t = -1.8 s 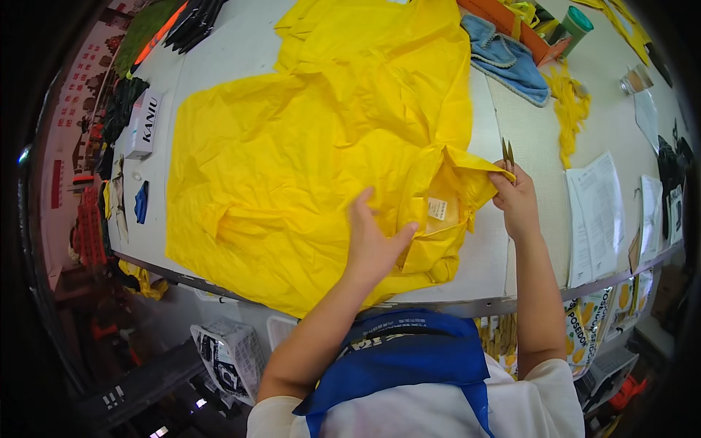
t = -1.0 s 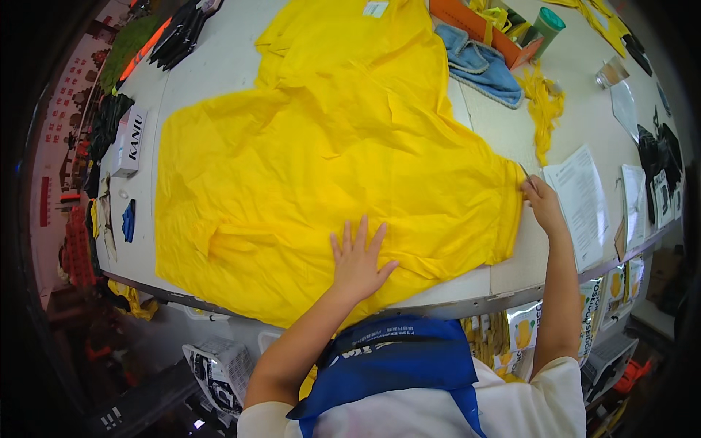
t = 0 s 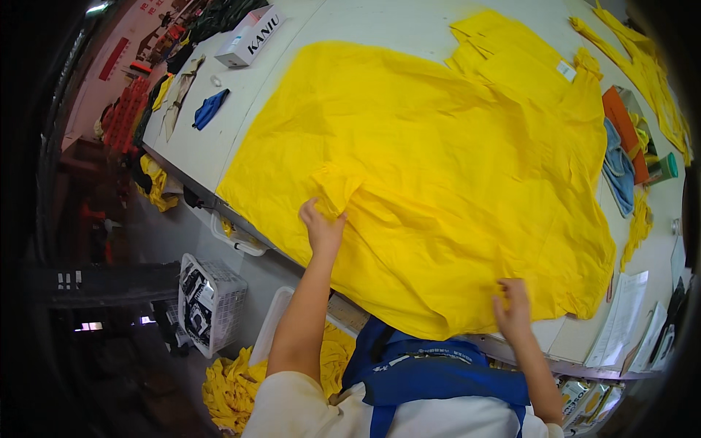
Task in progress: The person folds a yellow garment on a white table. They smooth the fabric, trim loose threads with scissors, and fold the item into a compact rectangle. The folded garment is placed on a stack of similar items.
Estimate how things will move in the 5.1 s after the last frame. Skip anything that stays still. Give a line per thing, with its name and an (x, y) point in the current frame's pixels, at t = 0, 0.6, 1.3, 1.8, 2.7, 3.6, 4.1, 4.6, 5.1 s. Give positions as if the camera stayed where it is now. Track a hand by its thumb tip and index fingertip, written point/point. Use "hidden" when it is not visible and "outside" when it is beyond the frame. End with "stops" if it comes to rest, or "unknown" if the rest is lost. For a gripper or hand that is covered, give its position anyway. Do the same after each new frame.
yellow raincoat: (422, 186) (390, 172) (426, 181) (442, 185) (482, 201) (453, 196) (442, 193) (445, 196) (449, 195)
small thread scissors: (609, 290) (609, 290) (609, 290) (609, 290) (613, 276) (519, 296) (508, 301) stops
left hand: (338, 211)/(323, 201) (386, 243)/(397, 228) (464, 264)/(470, 252) (481, 281)/(493, 281) (490, 265)/(496, 264) (480, 264)/(489, 262) (477, 277)/(489, 273) (480, 282)/(493, 279) (488, 280)/(498, 285)
right hand: (494, 298)/(500, 283) (445, 200)/(436, 199) (528, 273)/(537, 261) (508, 288)/(514, 289) (608, 284)/(610, 283) (515, 312)/(530, 291) (504, 316)/(521, 300) (505, 314)/(523, 296) (506, 310)/(525, 294)

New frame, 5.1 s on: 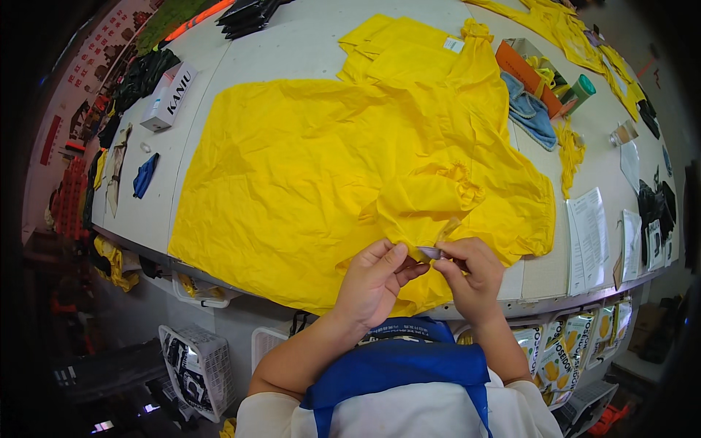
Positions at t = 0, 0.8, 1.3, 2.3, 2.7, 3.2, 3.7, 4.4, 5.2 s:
yellow raincoat: (350, 188) (349, 190) (352, 187) (317, 187) (323, 193) (324, 197) (328, 196) (321, 215) (344, 208)
small thread scissors: (434, 253) (582, 226) (564, 241) (525, 267) hidden hidden hidden hidden hidden
left hand: (399, 243)/(412, 246) (404, 258)/(415, 244) (354, 237)/(371, 219) (285, 267)/(288, 252) (244, 258)/(245, 247) (236, 229)/(238, 221) (221, 256)/(201, 251) (179, 266)/(174, 262) (307, 247)/(305, 222)
right hand: (433, 266)/(444, 245) (570, 228)/(560, 233) (559, 223)/(573, 223) (337, 289)/(328, 273) (423, 308)/(404, 291) (410, 293)/(418, 271) (453, 279)/(469, 257) (467, 313)/(468, 308) (435, 229)/(437, 206)

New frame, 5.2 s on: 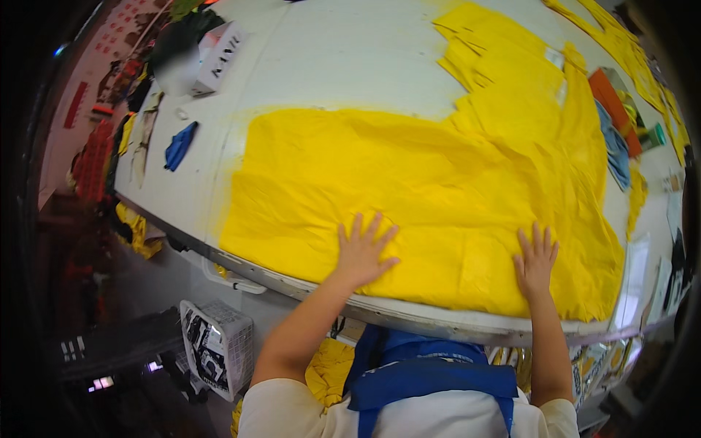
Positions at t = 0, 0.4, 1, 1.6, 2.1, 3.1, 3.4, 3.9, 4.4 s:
yellow raincoat: (427, 214) (420, 233) (406, 238) (437, 230) (454, 244) (477, 236) (474, 234) (462, 232) (450, 224)
left hand: (393, 260)/(393, 230) (253, 167)/(239, 169) (247, 277)/(249, 275) (266, 136)/(251, 116) (535, 204)/(540, 181) (518, 201)/(518, 183) (540, 160)/(529, 155) (458, 140)/(449, 117) (434, 269)/(438, 259)
right hand: (525, 256)/(532, 234) (527, 279)/(533, 260) (534, 282)/(542, 261) (528, 281)/(535, 260) (589, 116)/(600, 118) (594, 242)/(596, 224) (598, 246)/(597, 241) (603, 254)/(602, 243) (454, 251)/(455, 213)

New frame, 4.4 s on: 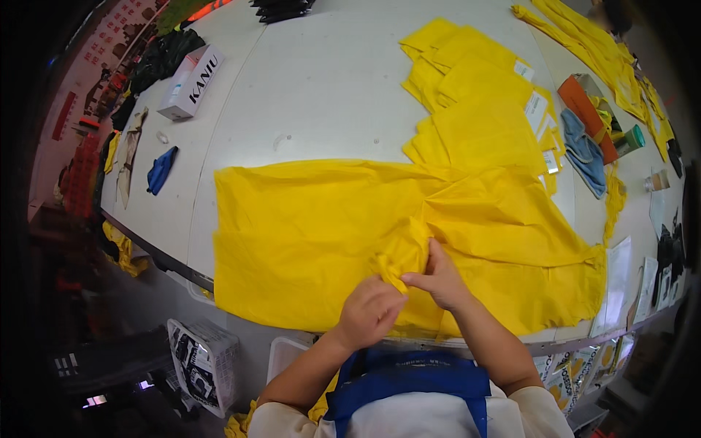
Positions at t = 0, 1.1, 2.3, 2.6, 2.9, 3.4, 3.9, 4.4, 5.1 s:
yellow raincoat: (411, 246) (486, 271) (494, 266) (482, 266) (472, 265) (479, 269) (474, 263) (465, 265) (412, 250)
small thread scissors: hidden hidden hidden (529, 336) (557, 312) (525, 315) (572, 260) (591, 230) (591, 230)
left hand: (388, 293)/(389, 284) (489, 305)/(486, 312) (507, 308)/(510, 312) (501, 310)/(503, 313) (496, 311)/(499, 313) (500, 310)/(506, 313) (485, 286)/(497, 287) (499, 347)/(510, 340) (302, 225)/(306, 197)
right hand: (407, 275)/(410, 237) (521, 313)/(523, 285) (559, 302)/(565, 291) (524, 321)/(529, 313) (533, 326)/(541, 306) (519, 324)/(530, 309) (587, 232)/(598, 225) (492, 284)/(506, 277) (513, 228)/(521, 206)

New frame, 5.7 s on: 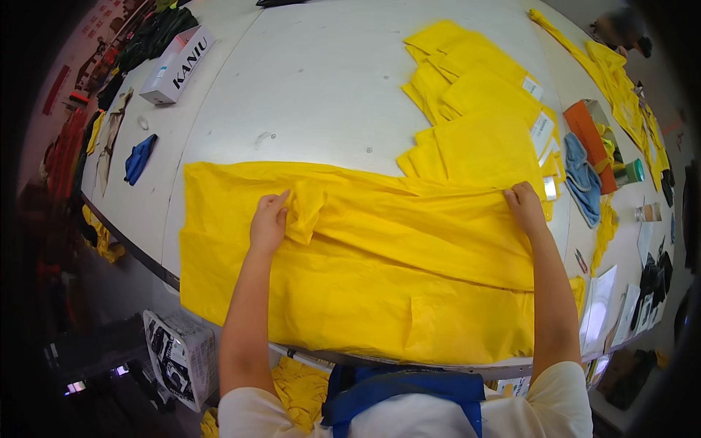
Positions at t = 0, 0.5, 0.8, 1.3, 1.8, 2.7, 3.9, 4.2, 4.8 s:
yellow raincoat: (383, 263) (381, 259) (380, 258) (378, 265) (375, 307) (423, 302) (335, 296) (331, 293) (353, 297)
left hand: (283, 209)/(283, 195) (277, 221)/(277, 216) (298, 182)/(293, 180) (303, 177)/(308, 165) (284, 333)/(284, 326) (341, 327)/(339, 300) (186, 242)/(176, 240) (189, 217)/(186, 219) (217, 270)/(201, 252)
right hand: (508, 196)/(514, 198) (515, 193)/(517, 194) (514, 196)/(516, 193) (526, 211)/(523, 199) (496, 353)/(497, 353) (561, 282)/(562, 277) (445, 340)/(452, 317) (443, 343)/(450, 320) (414, 317)/(428, 293)

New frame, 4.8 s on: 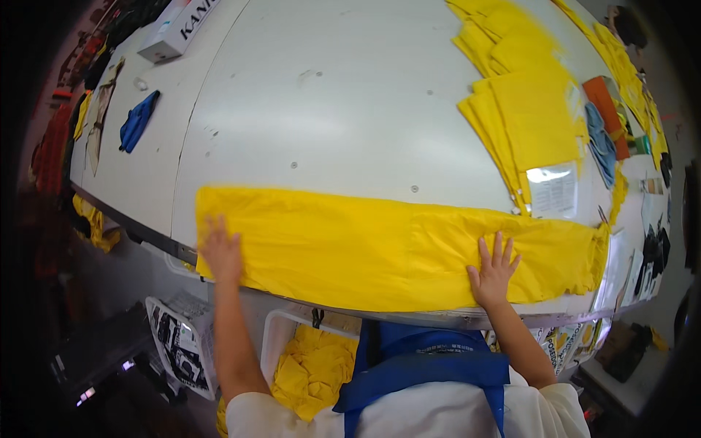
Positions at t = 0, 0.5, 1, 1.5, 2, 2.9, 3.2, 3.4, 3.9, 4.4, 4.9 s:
yellow raincoat: (405, 252) (420, 252) (508, 260) (565, 251) (545, 248) (533, 250) (544, 251) (543, 255) (548, 258) (528, 256) (536, 260)
left hand: (240, 238)/(221, 218) (225, 261)/(225, 256) (582, 411)/(630, 315) (550, 309)/(566, 292) (450, 292)/(477, 270) (435, 283)/(436, 261) (409, 284)/(435, 258) (404, 288)/(434, 260) (484, 275)/(490, 242) (482, 249)/(484, 217) (446, 243)/(424, 217)
right hand: (471, 267)/(483, 241) (428, 289)/(456, 251) (421, 291)/(431, 263) (445, 327)/(438, 306) (595, 252)/(594, 252) (582, 273)/(584, 273) (597, 269)/(597, 263) (597, 269)/(594, 266) (586, 261)/(599, 248) (565, 250)/(579, 233) (569, 261)/(576, 243)

